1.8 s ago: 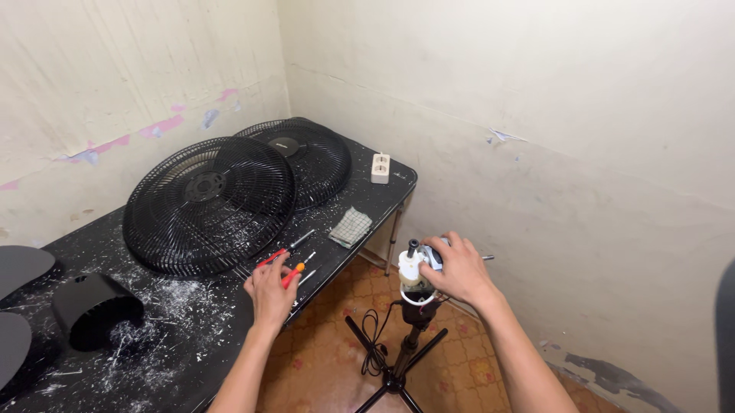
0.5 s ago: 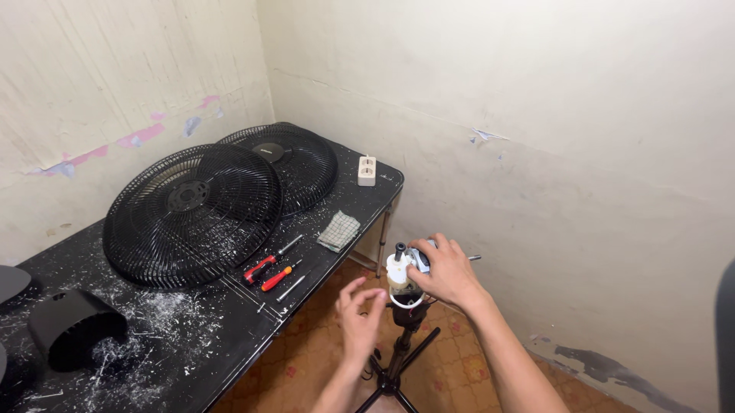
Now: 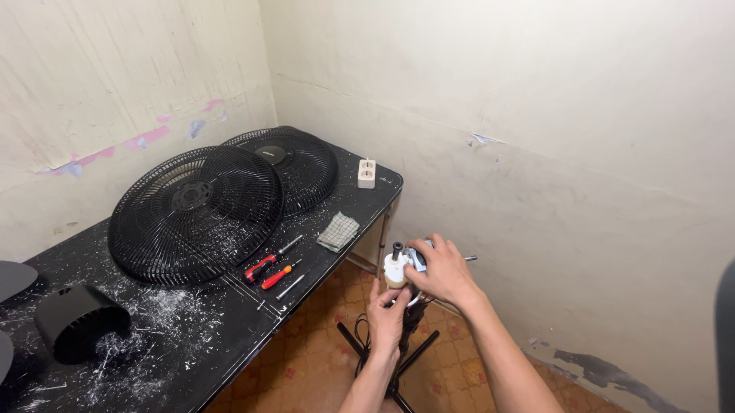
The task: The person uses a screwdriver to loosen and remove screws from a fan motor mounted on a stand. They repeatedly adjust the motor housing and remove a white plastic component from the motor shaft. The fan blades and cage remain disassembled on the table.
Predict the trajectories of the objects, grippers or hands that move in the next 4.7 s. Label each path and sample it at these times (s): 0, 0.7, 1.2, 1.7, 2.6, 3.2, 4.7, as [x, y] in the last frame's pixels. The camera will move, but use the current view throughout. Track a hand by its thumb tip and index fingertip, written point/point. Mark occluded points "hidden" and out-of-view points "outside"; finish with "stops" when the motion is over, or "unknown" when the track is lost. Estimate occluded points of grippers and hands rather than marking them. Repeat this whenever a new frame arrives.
small metal screw: hidden hidden [379, 282] [385, 294] [334, 300] [248, 346] hidden
left hand: [408, 291]/[408, 290] [374, 293]/[377, 287] [373, 284]/[378, 280] [370, 294]/[381, 284] [285, 274]/[340, 242] [189, 326]/[252, 282] outside
right hand: [408, 268]/[409, 245] [408, 269]/[413, 236] [399, 288]/[404, 270] [389, 302]/[390, 293] [352, 342]/[349, 319] [260, 354]/[258, 339] [179, 406]/[173, 381]

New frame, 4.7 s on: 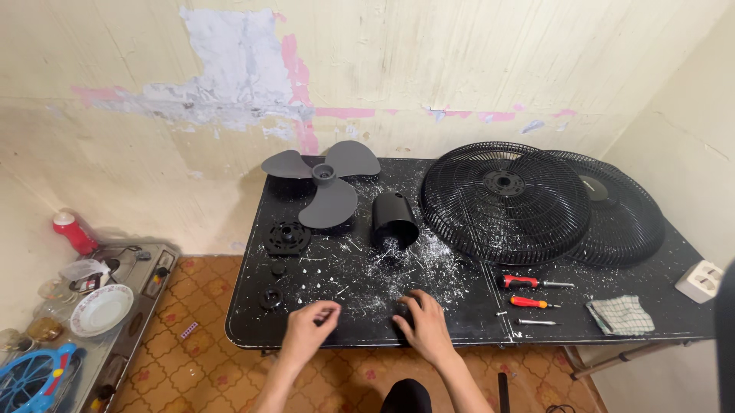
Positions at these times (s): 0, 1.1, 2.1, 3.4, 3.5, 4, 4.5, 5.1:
left hand: [338, 313]/[341, 305] [322, 304]/[316, 299] [321, 303]/[316, 299] [410, 302]/[406, 299] [457, 324]/[458, 312] outside/[651, 389] outside outside/[641, 412]
right hand: [396, 318]/[403, 298] [400, 315]/[405, 300] [401, 314]/[404, 299] outside outside outside outside outside

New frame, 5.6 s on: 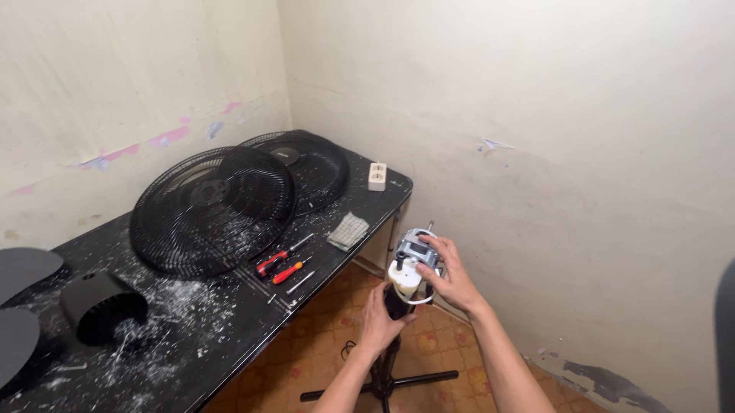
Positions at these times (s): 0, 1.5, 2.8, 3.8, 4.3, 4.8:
red and orange screwdriver: [291, 272] [291, 272] [281, 266] [397, 282] stops
fan motor on black stand: [410, 272] [427, 267] [415, 270] [419, 274] stops
left hand: [414, 315]/[386, 281] [427, 302]/[414, 273] [277, 272]/[273, 266] [393, 289]/[395, 271] stops
right hand: [417, 268]/[420, 240] [430, 265]/[443, 239] [421, 272]/[434, 244] [419, 266]/[426, 227] stops

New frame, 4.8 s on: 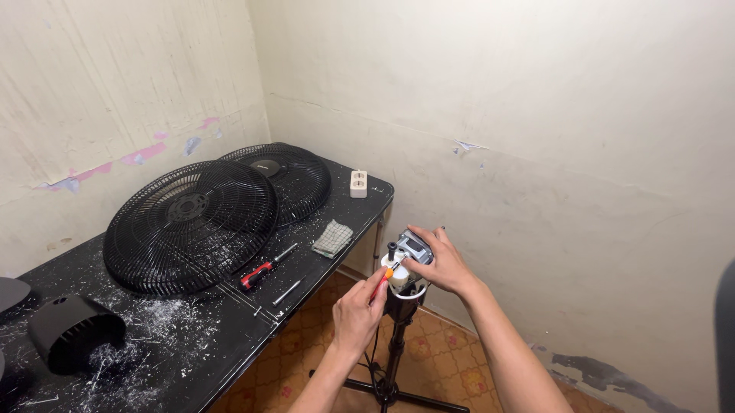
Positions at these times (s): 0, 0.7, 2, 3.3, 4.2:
right hand: [405, 263]/[410, 226] [407, 264]/[414, 227] [410, 264]/[424, 232] [411, 265]/[426, 234] [410, 265]/[418, 228]

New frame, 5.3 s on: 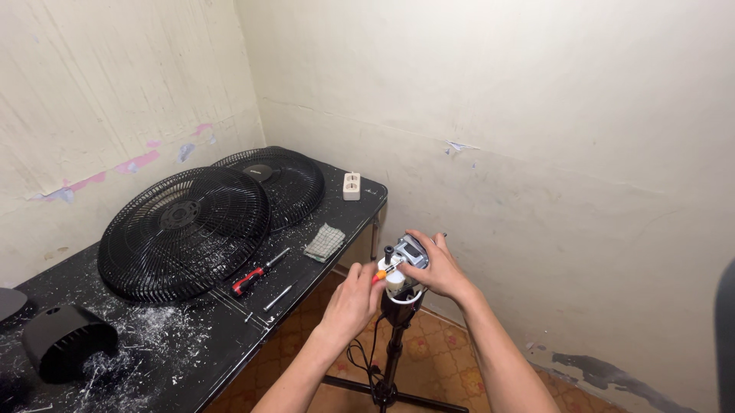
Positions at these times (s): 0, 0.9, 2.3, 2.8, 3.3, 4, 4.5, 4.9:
red and orange screwdriver: [378, 276] [380, 274] [379, 277] [379, 278] [379, 274] [371, 279] [365, 283] [279, 277]
left hand: [381, 284]/[372, 273] [385, 278]/[378, 277] [384, 279]/[373, 270] [386, 281]/[374, 273] [384, 276]/[381, 267] [379, 287]/[395, 260] [364, 288]/[369, 272] [284, 281]/[283, 262]

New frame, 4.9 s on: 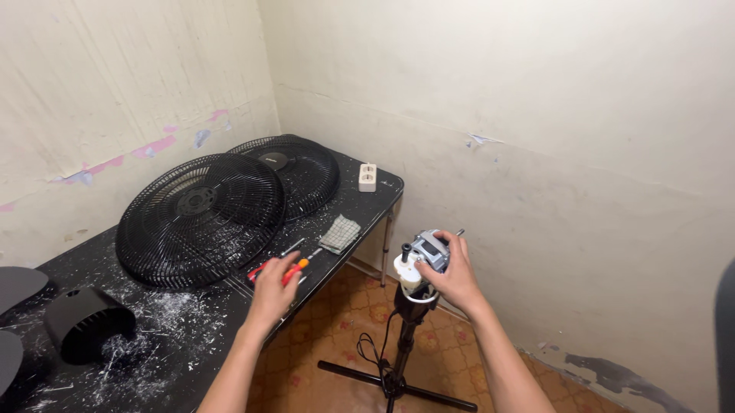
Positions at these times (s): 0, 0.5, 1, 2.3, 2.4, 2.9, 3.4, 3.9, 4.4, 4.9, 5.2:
left hand: [300, 273]/[299, 254] [283, 278]/[277, 260] [280, 274]/[280, 264] [419, 265]/[409, 259] [418, 263]/[409, 259] [418, 265]/[407, 259] [417, 268]/[409, 258] [416, 268]/[406, 260] [412, 265]/[408, 259] [407, 268]/[409, 257] [415, 269]/[405, 261]

